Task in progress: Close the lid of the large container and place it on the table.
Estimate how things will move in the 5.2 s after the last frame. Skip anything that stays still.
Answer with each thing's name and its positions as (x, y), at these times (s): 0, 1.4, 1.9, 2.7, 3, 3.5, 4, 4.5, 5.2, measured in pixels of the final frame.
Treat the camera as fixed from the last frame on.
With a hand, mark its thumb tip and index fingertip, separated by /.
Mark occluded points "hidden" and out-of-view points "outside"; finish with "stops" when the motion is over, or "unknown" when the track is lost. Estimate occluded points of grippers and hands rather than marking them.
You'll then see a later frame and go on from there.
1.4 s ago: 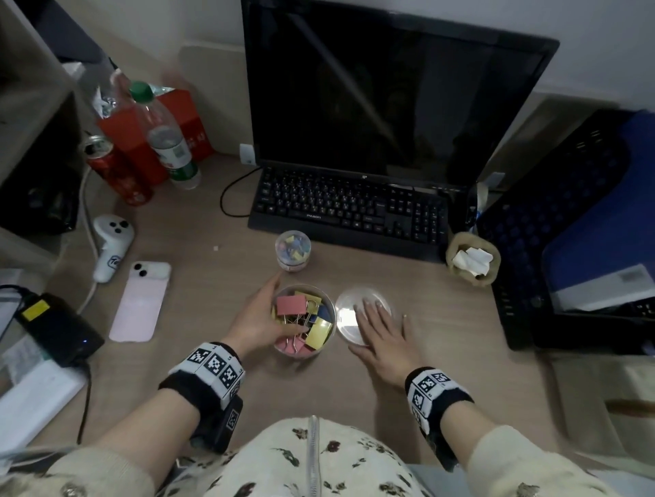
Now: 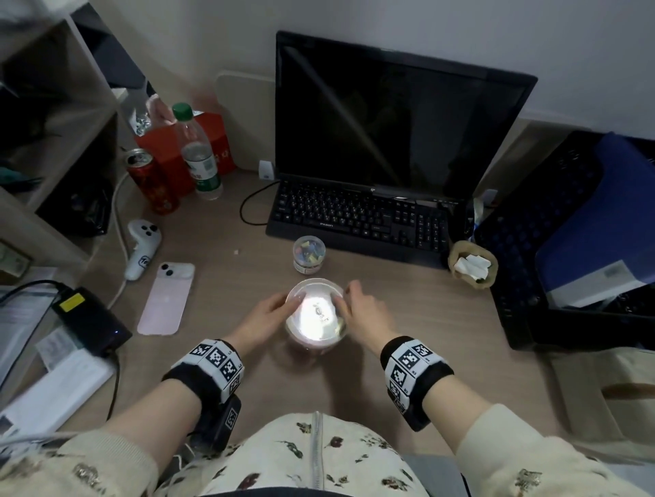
left hand: (300, 296)/(305, 295) (295, 315)/(296, 287) (319, 358)/(304, 284) (317, 347)/(306, 288) (321, 335)/(322, 283) (314, 348)/(315, 282) (321, 330)/(322, 286) (321, 345)/(319, 286) (317, 347)/(327, 282)
right hand: (334, 294)/(348, 297) (309, 307)/(313, 268) (295, 344)/(291, 284) (302, 349)/(276, 300) (276, 327)/(281, 288) (301, 348)/(277, 309) (282, 332)/(281, 293) (308, 350)/(282, 294) (309, 350)/(287, 291)

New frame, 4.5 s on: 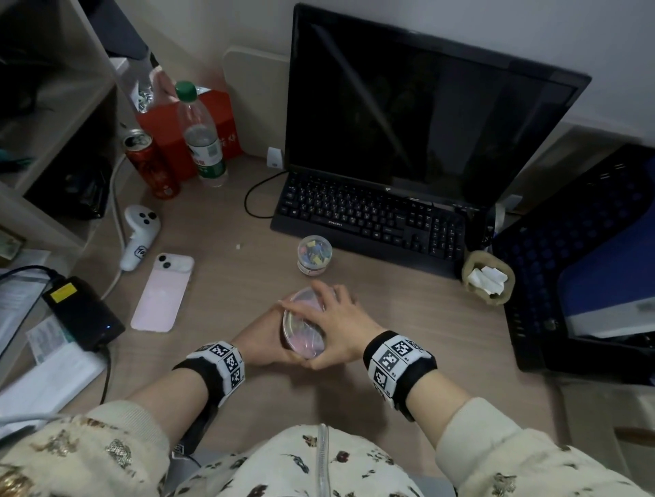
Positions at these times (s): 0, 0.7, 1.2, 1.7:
large clear round container of binder clips: (309, 326) (311, 325) (376, 279) (365, 271)
clear round plastic lid: (311, 322) (313, 321) (378, 272) (367, 265)
left hand: (320, 359)/(323, 294) (316, 361)/(331, 293) (326, 288)/(320, 259) (322, 285)/(317, 247)
right hand: (307, 363)/(283, 302) (307, 363)/(288, 298) (363, 301)/(365, 241) (347, 293)/(355, 232)

